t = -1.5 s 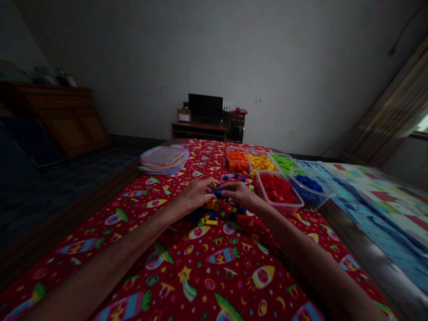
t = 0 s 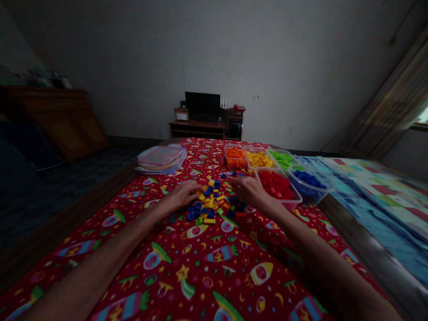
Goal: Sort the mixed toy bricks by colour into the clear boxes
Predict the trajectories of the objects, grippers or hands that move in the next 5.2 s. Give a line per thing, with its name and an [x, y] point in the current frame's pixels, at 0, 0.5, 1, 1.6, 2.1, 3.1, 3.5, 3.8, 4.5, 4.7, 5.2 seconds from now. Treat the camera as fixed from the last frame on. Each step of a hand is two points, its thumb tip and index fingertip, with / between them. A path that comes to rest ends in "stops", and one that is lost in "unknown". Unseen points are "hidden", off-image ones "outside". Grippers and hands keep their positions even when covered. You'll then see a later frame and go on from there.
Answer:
small yellow toy brick: hidden [200, 186] [211, 180] [223, 174] hidden hidden hidden hidden hidden hidden hidden
left hand: [199, 196]/[203, 195] [206, 191]/[206, 186] [212, 189]/[207, 180] [201, 179]/[202, 178] [196, 185]/[200, 186] [204, 193]/[206, 186] [206, 191]/[206, 186] [206, 192]/[204, 183] [206, 182]/[207, 181] [200, 182]/[202, 182] [200, 186]/[204, 187]
right hand: [238, 186]/[235, 191] [219, 189]/[217, 192] [208, 198]/[202, 194] [222, 176]/[222, 174] [255, 145]/[256, 141] [223, 175]/[221, 177] [232, 183]/[228, 182] [230, 183]/[225, 184] [216, 191]/[207, 188] [219, 188]/[213, 190] [255, 147]/[252, 148]

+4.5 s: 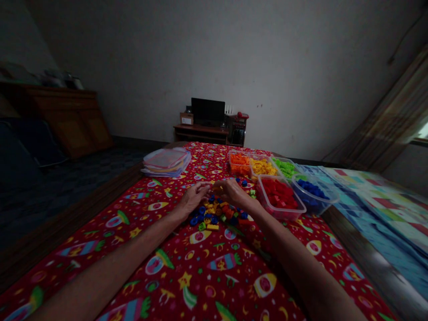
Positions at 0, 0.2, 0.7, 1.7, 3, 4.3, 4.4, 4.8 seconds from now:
left hand: [211, 186]/[211, 185] [205, 186]/[207, 187] [204, 190]/[209, 191] [203, 193]/[209, 191] [211, 197]/[211, 193] [212, 199]/[217, 199] stops
right hand: [220, 196]/[211, 193] [224, 193]/[218, 195] [260, 154]/[256, 155] [228, 186]/[224, 186] [222, 185]/[226, 186] [225, 187]/[220, 186] [223, 188]/[219, 187] [220, 191]/[216, 188]

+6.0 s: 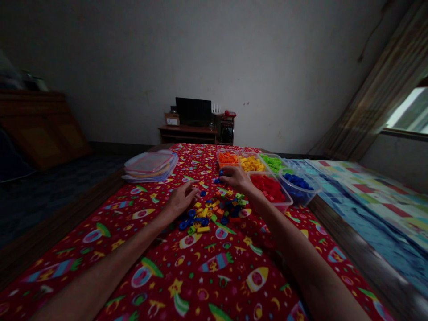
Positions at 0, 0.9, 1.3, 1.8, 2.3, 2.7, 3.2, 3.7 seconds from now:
left hand: [200, 191]/[200, 183] [192, 195]/[197, 195] [192, 196]/[199, 195] [192, 196]/[199, 195] [192, 196]/[199, 196] [192, 197]/[199, 197] [196, 193]/[200, 192] [193, 238]/[196, 209]
right hand: [221, 178]/[218, 175] [264, 166]/[258, 167] [230, 182]/[226, 180] [225, 178]/[222, 175] [217, 181]/[214, 178] [229, 176]/[224, 178] [291, 166]/[289, 164] [244, 209]/[239, 204]

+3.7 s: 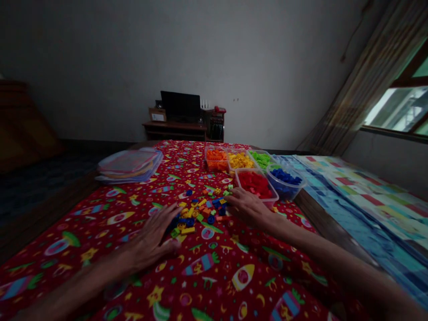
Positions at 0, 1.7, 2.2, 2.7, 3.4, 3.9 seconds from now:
left hand: [178, 240]/[181, 209] [201, 184]/[207, 185] [193, 184]/[198, 180] [190, 187]/[196, 181] stops
right hand: [232, 207]/[227, 202] [207, 179]/[204, 185] [206, 191]/[202, 185] [202, 189]/[204, 189] [199, 198]/[197, 197] [234, 148]/[235, 147]

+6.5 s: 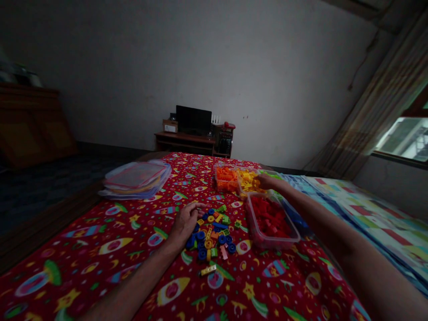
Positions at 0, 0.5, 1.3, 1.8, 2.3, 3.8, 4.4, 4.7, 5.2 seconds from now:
left hand: [199, 212]/[206, 208] [199, 212]/[206, 209] [199, 211]/[207, 208] [204, 218]/[203, 220] [208, 210]/[204, 204] [201, 226]/[208, 223] [201, 234]/[205, 234] [198, 222]/[200, 223] [204, 219]/[199, 224]
right hand: [261, 185]/[253, 184] [251, 182]/[246, 178] [247, 175]/[243, 176] [215, 215]/[215, 217] [213, 215]/[209, 208] [243, 189]/[238, 195] [214, 233]/[209, 233] [210, 239]/[210, 237] [212, 225]/[209, 223]

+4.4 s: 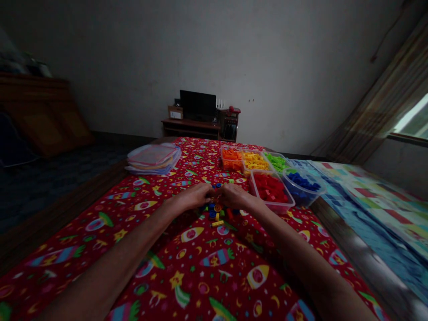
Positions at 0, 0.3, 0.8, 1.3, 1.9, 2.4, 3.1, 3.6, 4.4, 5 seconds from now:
small blue toy brick: hidden hidden hidden hidden hidden hidden [209, 186] [212, 186] [243, 166] hidden
left hand: [210, 201]/[213, 201] [206, 192]/[208, 193] [212, 188]/[207, 193] [213, 180]/[207, 189] [200, 197]/[204, 195] [201, 197]/[206, 195] [204, 188]/[199, 194] [214, 187]/[206, 193] [202, 192]/[202, 190] [206, 192]/[205, 193]
right hand: [220, 200]/[216, 200] [217, 204]/[217, 203] [219, 193]/[215, 192] [228, 178]/[228, 180] [252, 161]/[251, 161] unknown

